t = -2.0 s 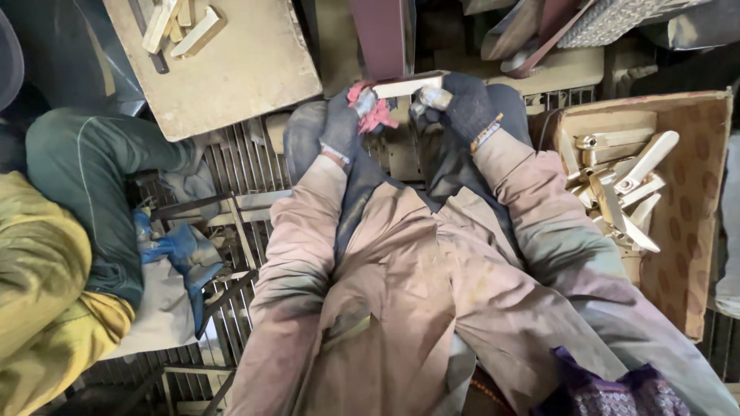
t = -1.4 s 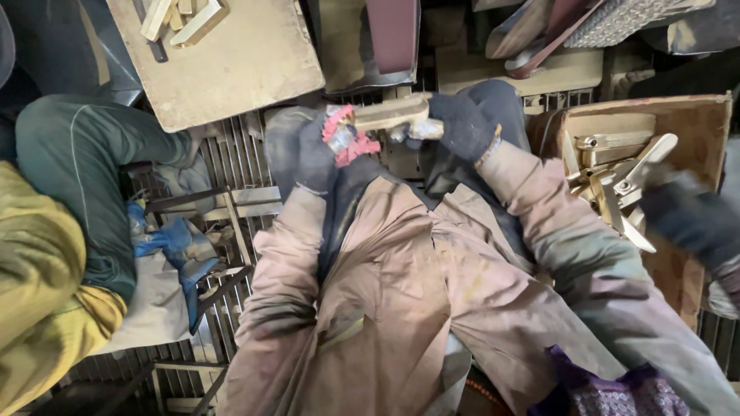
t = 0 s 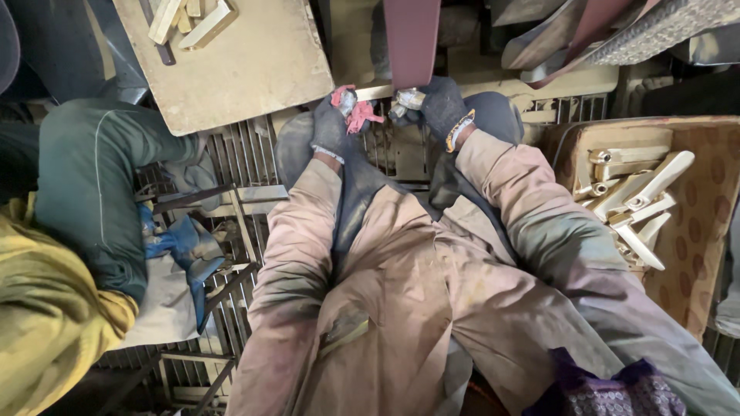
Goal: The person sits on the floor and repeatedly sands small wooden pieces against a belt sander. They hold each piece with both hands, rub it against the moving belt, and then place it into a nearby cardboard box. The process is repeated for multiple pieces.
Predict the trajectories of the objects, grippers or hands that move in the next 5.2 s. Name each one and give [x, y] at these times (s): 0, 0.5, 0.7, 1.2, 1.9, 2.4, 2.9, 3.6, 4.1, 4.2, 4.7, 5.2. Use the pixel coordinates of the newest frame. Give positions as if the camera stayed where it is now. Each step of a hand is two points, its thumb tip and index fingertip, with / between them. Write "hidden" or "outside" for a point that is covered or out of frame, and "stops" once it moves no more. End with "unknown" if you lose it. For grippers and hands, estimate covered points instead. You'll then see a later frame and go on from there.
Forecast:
brass lever handle: [382, 92] [383, 92] [383, 91] [388, 92] [396, 91] [401, 89] [404, 85] [409, 105] [426, 110] [424, 99] [424, 86] [423, 86]
left hand: [350, 96]/[352, 86] [355, 98]/[354, 85] [358, 97]/[357, 81] [364, 99]/[361, 83] [365, 95]/[367, 83] [366, 95]/[368, 82] [367, 93]/[370, 81] [372, 115]/[376, 97] [382, 127]/[388, 106] [383, 112]/[387, 91] [390, 94]/[387, 87] [386, 100]/[389, 84]
right hand: [399, 97]/[396, 98] [403, 98]/[400, 100] [403, 97]/[399, 97] [406, 99]/[403, 98] [412, 99]/[408, 96] [412, 102]/[408, 98] [412, 105]/[407, 100] [424, 118]/[420, 106] [457, 121]/[456, 106] [448, 108]/[446, 97] [442, 94]/[437, 88] [440, 93]/[434, 86]

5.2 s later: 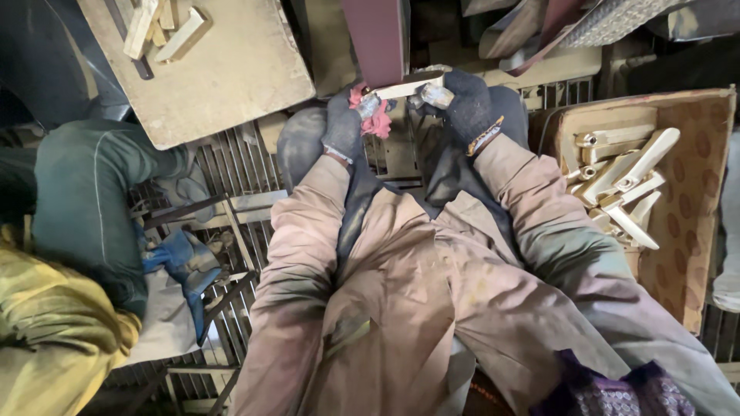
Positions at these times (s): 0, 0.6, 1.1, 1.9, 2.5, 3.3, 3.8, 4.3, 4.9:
brass lever handle: [406, 88] [399, 89] [398, 90] [418, 156] [405, 86] [400, 86] [390, 93] [381, 98] [378, 99]
left hand: [371, 104]/[373, 87] [364, 102]/[365, 89] [365, 100]/[366, 90] [374, 176]/[376, 150] [371, 96]/[369, 88] [363, 98]/[365, 85] [355, 104]/[355, 89] [350, 105]/[352, 93] [340, 111]/[344, 97]
right hand: [422, 96]/[416, 88] [415, 97]/[409, 88] [404, 98]/[400, 85] [440, 177]/[439, 147] [424, 92]/[418, 88] [419, 91]/[414, 79] [408, 94]/[402, 86] [401, 98]/[396, 92] [396, 109]/[394, 101]

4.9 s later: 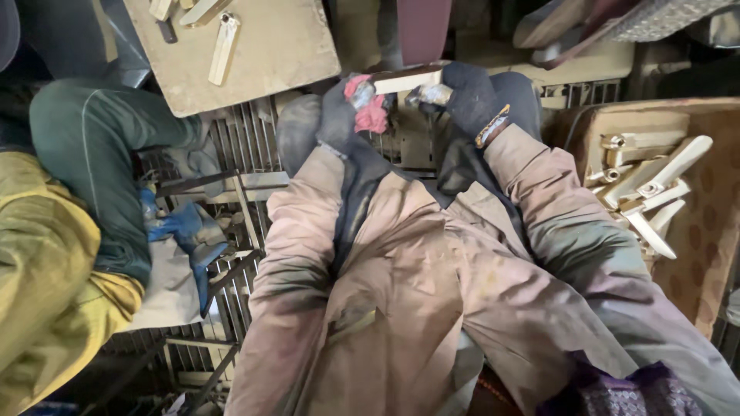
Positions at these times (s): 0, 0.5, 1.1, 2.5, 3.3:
brass lever handle: [406, 81] [398, 78] [395, 77] [454, 169] [461, 171]
left hand: [365, 91]/[370, 78] [358, 86]/[362, 72] [358, 86]/[361, 76] [421, 211]/[414, 182] [421, 212]/[419, 185]
right hand: [424, 91]/[423, 84] [417, 87]/[411, 83] [414, 82]/[412, 88] [482, 172]/[462, 140] [506, 156]/[481, 127]

